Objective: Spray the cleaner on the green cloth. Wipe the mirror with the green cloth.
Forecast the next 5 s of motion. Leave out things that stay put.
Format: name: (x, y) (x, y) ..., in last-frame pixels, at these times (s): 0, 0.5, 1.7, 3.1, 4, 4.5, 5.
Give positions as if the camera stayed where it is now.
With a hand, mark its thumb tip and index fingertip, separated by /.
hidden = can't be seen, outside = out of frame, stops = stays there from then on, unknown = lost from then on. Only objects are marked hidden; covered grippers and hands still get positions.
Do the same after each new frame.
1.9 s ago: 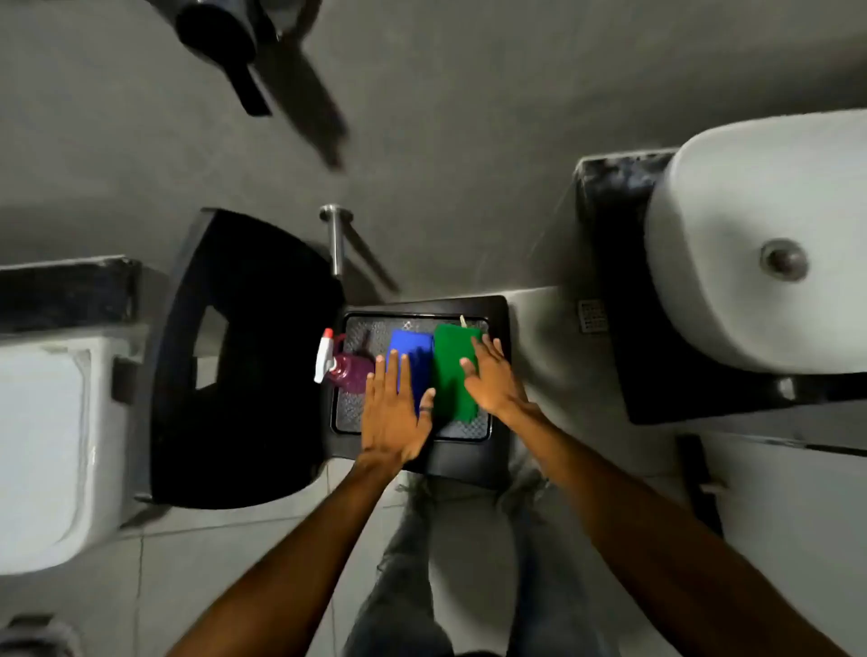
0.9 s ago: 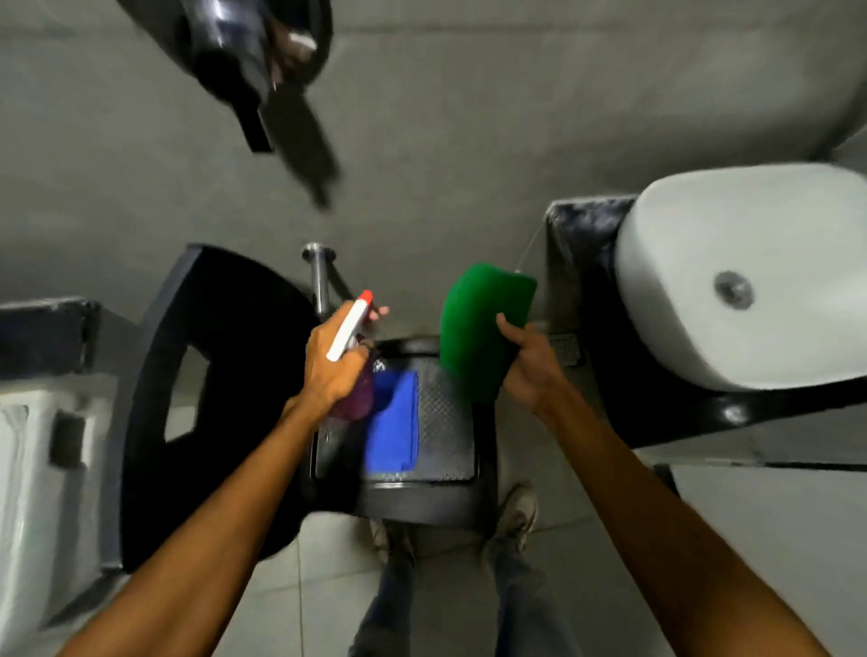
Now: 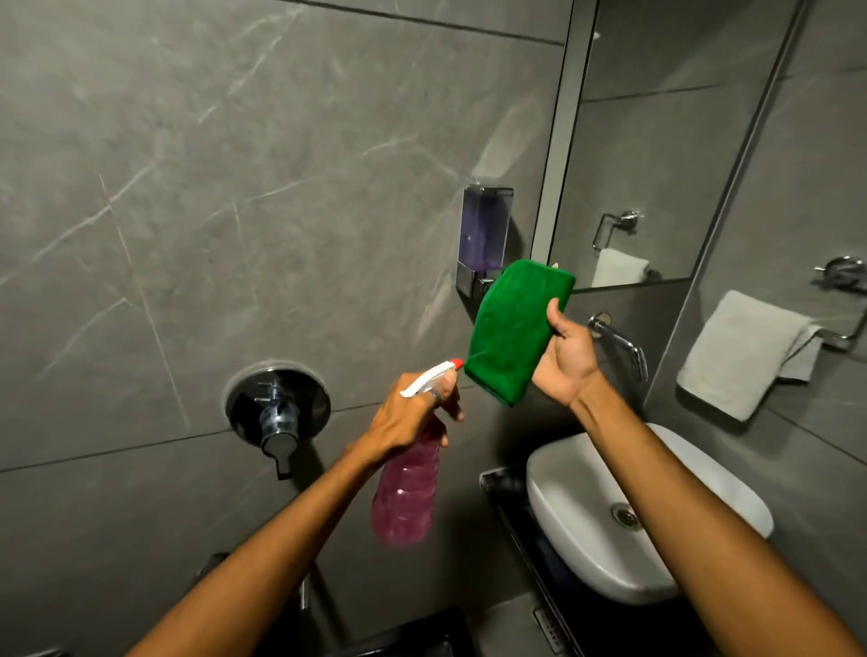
pink spray bottle: (408, 478) (431, 476) outside hidden hidden hidden hidden
green cloth: (516, 329) (530, 338) (463, 607) (671, 93) outside outside (670, 47)
left hand: (454, 373)/(461, 397) (459, 365)/(471, 367) outside (584, 49)/(558, 31) outside outside (556, 72)/(548, 6)
right hand: (548, 301)/(507, 302) (559, 312)/(523, 311) (487, 584)/(461, 585) (722, 64)/(679, 55) outside outside (637, 41)/outside

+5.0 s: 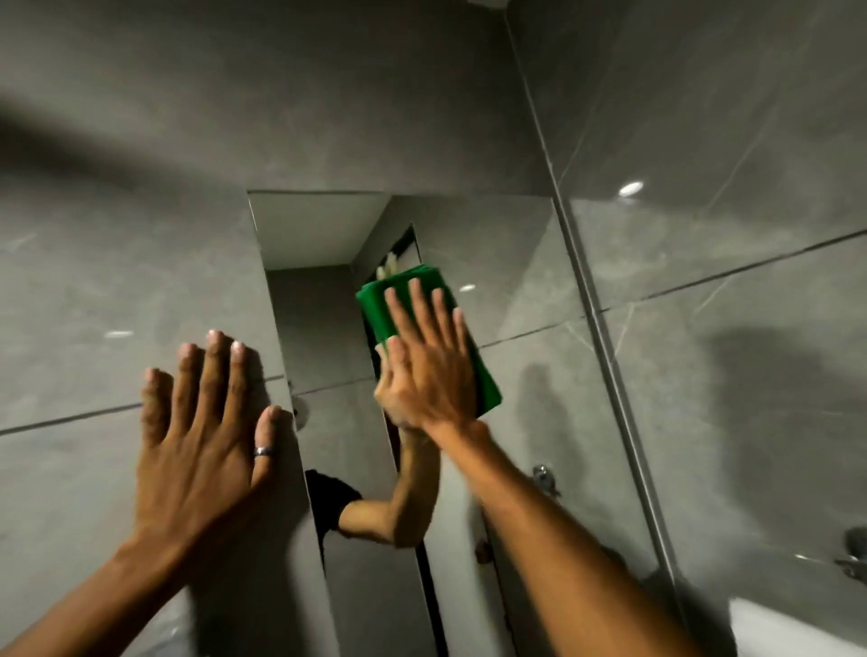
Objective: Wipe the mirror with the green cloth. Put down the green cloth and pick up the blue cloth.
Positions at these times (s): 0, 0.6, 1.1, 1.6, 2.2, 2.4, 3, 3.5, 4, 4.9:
green cloth: (427, 339) (506, 440) (395, 586) (613, 531) outside outside hidden hidden hidden hidden
left hand: (272, 414)/(232, 345) (283, 419)/(243, 351) (284, 468)/(255, 392) (284, 471)/(253, 394) (285, 467)/(261, 394) (265, 491)/(258, 414) unknown
right hand: (393, 338)/(399, 289) (492, 408)/(504, 368) (397, 570)/(403, 505) (616, 502)/(636, 474) (356, 654)/(359, 592) outside outside unknown

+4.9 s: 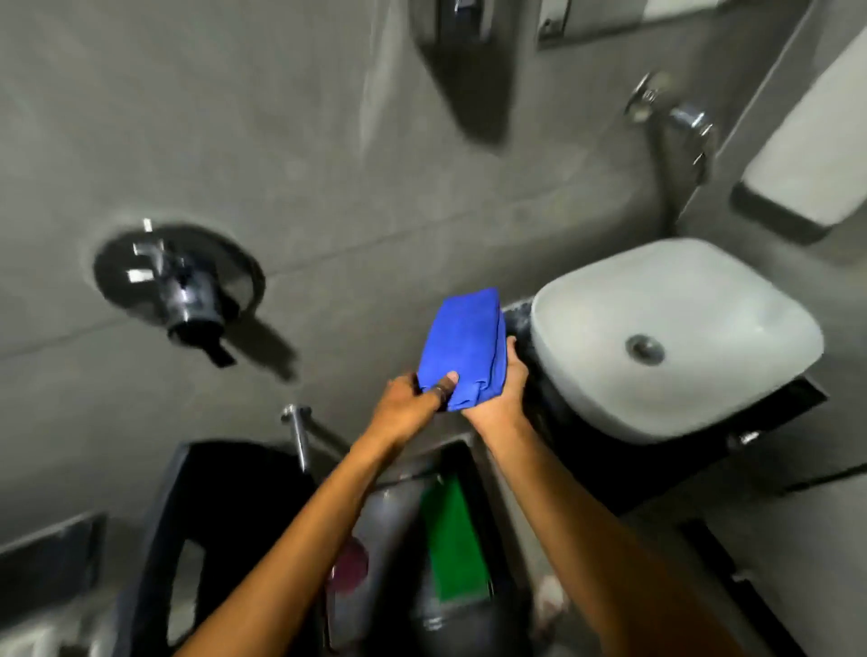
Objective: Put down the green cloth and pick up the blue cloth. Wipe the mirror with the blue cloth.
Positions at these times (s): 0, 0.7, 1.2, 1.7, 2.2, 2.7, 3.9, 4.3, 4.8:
blue cloth: (463, 348) outside outside outside outside outside outside outside outside
left hand: (451, 379)/(445, 388) outside outside outside outside unknown
right hand: (505, 347)/(468, 332) outside outside outside outside outside unknown

